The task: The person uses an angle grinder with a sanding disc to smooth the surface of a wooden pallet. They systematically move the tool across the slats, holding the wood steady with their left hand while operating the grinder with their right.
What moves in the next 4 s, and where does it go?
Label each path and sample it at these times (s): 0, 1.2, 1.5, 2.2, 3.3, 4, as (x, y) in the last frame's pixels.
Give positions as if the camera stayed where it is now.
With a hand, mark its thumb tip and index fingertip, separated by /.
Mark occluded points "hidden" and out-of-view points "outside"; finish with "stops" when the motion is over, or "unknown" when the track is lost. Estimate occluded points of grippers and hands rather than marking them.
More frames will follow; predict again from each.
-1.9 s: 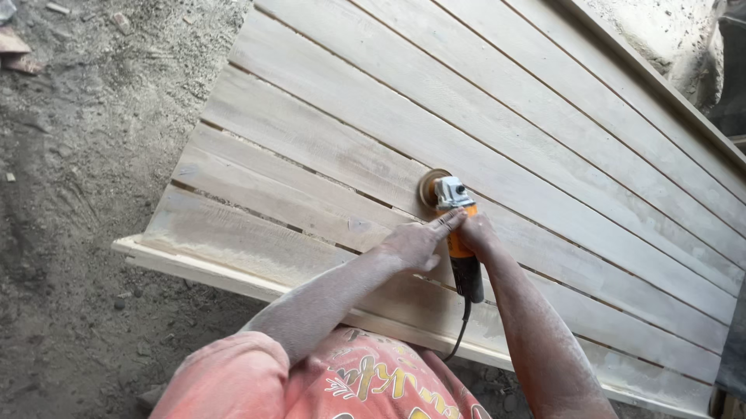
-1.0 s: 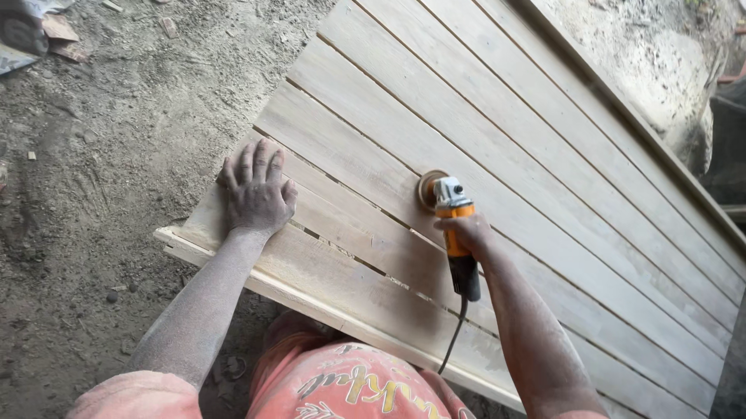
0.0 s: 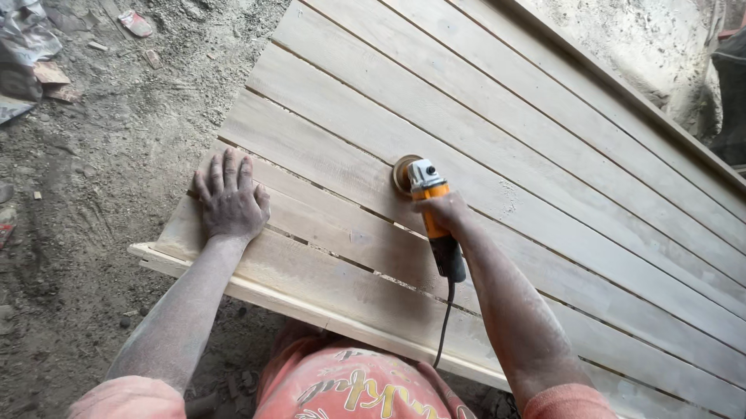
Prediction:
orange and black angle grinder: (432, 201) (486, 210) (473, 224) (477, 219) (511, 250) (509, 252)
left hand: (258, 187)/(244, 157) (285, 191)/(262, 166) (306, 186)/(268, 167) (312, 183)/(273, 162) (311, 189)/(271, 169) (317, 190)/(277, 169)
right hand: (411, 214)/(421, 206) (467, 223)/(472, 220) (463, 239)/(470, 232) (462, 236)/(468, 226) (504, 252)/(512, 244) (502, 248)/(507, 237)

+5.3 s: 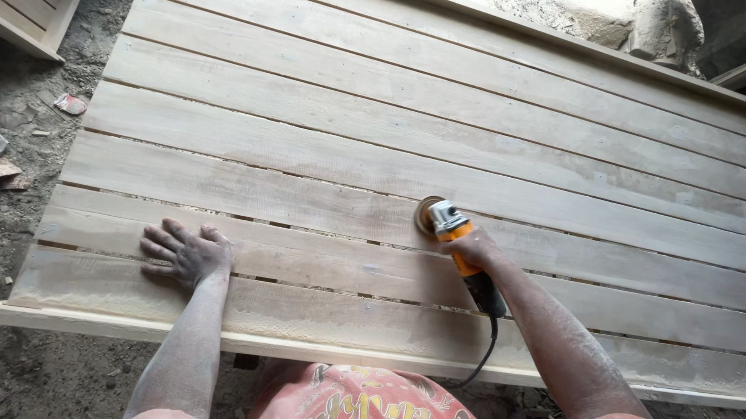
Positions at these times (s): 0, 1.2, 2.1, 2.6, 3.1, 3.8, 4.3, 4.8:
orange and black angle grinder: (460, 241) (562, 255) (372, 249) (507, 284) (598, 297) (402, 319) (187, 285) (151, 293)
left hand: (204, 228)/(159, 220) (208, 216)/(167, 212) (220, 209)/(188, 190) (210, 204)/(181, 191) (222, 224)/(194, 209) (308, 343)/(323, 316) (133, 352)/(134, 298) (83, 366)/(102, 300)
right hand: (445, 252)/(458, 242) (542, 252)/(550, 253) (362, 258)/(376, 246) (486, 294)/(498, 290) (577, 296)/(585, 298) (389, 329)/(404, 323) (200, 292)/(222, 292) (169, 299)/(191, 302)

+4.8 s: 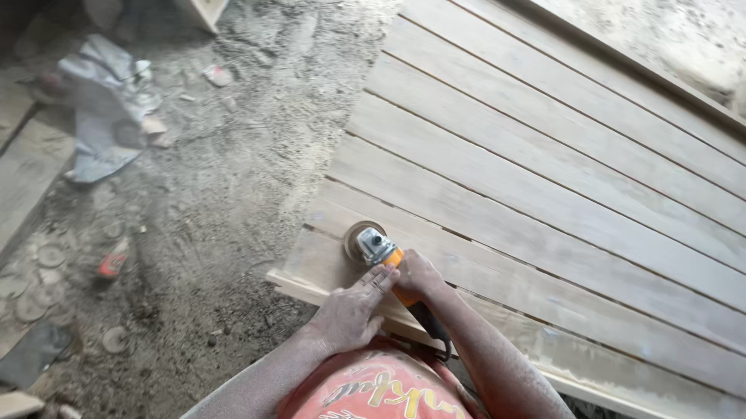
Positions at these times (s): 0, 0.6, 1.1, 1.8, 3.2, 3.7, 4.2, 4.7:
orange and black angle grinder: (395, 264) (526, 319) (501, 296) (347, 237) (368, 239) (447, 257) (461, 256) (398, 244)
left hand: (378, 317)/(391, 266) (504, 351)/(543, 319) (494, 324)/(514, 295) (305, 273)/(327, 221) (314, 269)/(350, 225) (403, 270)/(447, 241) (433, 265)/(464, 239) (358, 267)/(385, 231)
right hand: (386, 270)/(397, 274) (510, 332)/(512, 328) (481, 304)/(481, 300) (342, 251)/(359, 258) (369, 261)/(375, 259) (443, 274)/(444, 274) (460, 266)/(454, 267) (396, 262)/(398, 257)

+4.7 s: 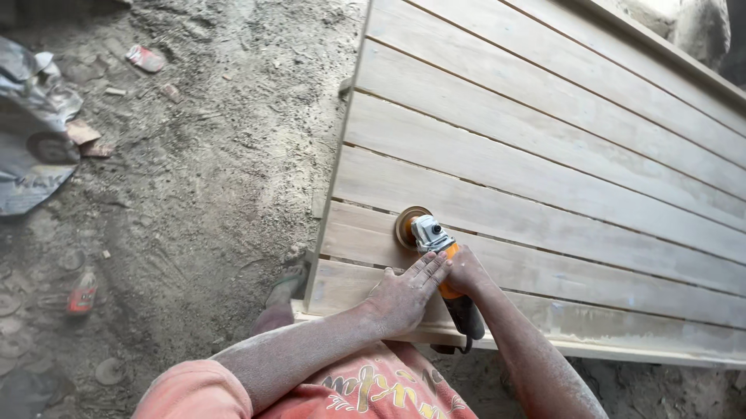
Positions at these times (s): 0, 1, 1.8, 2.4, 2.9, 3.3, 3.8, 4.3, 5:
orange and black angle grinder: (445, 258) (443, 252) (422, 223) (399, 213) (505, 244) (552, 259) (495, 215) (398, 179) (465, 226)
left hand: (421, 296)/(446, 259) (404, 297)/(439, 251) (392, 270)/(410, 222) (358, 253)/(391, 206) (465, 280)/(508, 243) (539, 273)/(572, 249) (477, 258)/(500, 211) (388, 239)/(388, 182) (439, 276)/(465, 223)
right hand: (434, 267)/(435, 260) (437, 267)/(438, 260) (413, 224)/(413, 226) (393, 219)/(395, 221) (486, 250)/(486, 248) (541, 259)/(533, 259) (478, 217)/(480, 217) (381, 189)/(393, 191) (452, 235)/(456, 238)

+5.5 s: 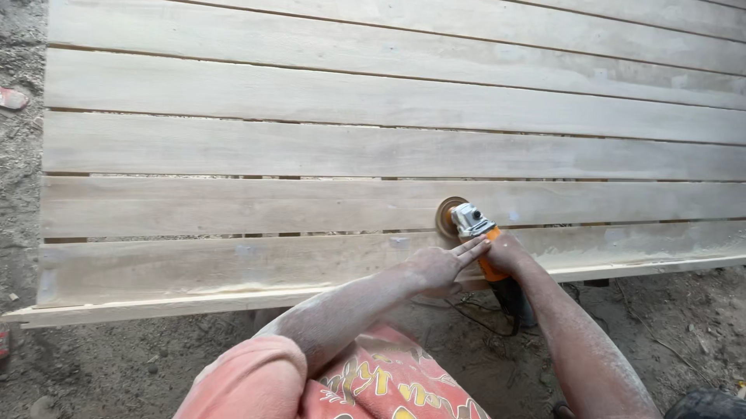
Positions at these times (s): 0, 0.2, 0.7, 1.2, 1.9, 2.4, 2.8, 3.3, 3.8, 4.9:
orange and black angle grinder: (487, 241) (519, 232) (467, 211) (369, 221) (539, 213) (546, 228) (450, 223) (311, 215) (463, 233) (457, 214)
left hand: (456, 286)/(488, 241) (493, 265)/(529, 225) (450, 258)/(466, 207) (352, 276)/(354, 223) (514, 256)/(548, 212) (520, 269)/(553, 230) (433, 280)/(447, 234) (319, 278)/(304, 225) (443, 297)/(462, 242) (443, 275)/(454, 220)
right hand: (480, 247)/(483, 247) (513, 231)/(508, 234) (453, 218)/(457, 214) (357, 239)/(369, 225) (528, 220)/(530, 221) (533, 236)/(532, 233) (444, 236)/(449, 230) (305, 231)/(327, 224) (452, 246)/(467, 242) (445, 227)/(454, 217)

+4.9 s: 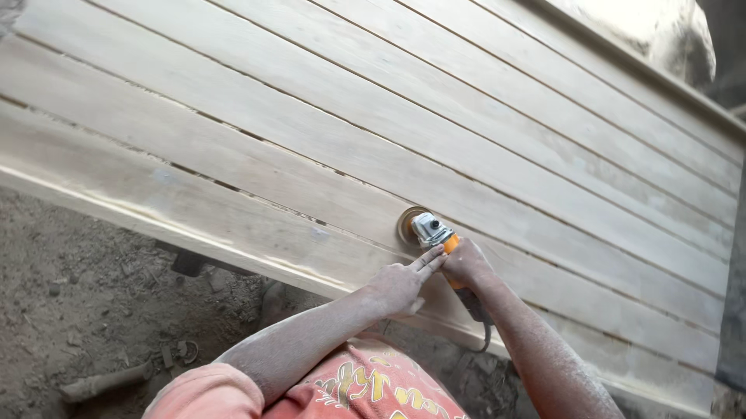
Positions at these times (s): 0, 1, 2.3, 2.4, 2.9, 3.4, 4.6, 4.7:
orange and black angle grinder: (448, 249) (418, 244) (392, 244) (362, 231) (320, 209) (504, 303) (510, 315) (486, 301)
left hand: (416, 301)/(442, 251) (386, 307)/(411, 250) (358, 302)/(378, 249) (332, 290)/(345, 232) (290, 271)/(305, 211) (458, 340)/(508, 300) (471, 355)/(509, 318) (451, 354)/(481, 305)
right hand: (432, 260)/(443, 254) (401, 260)/(422, 252) (381, 258)/(396, 256) (354, 243)/(372, 242) (307, 225)/(328, 225) (486, 306)/(494, 309) (497, 319)/(498, 320) (474, 308)/(478, 312)

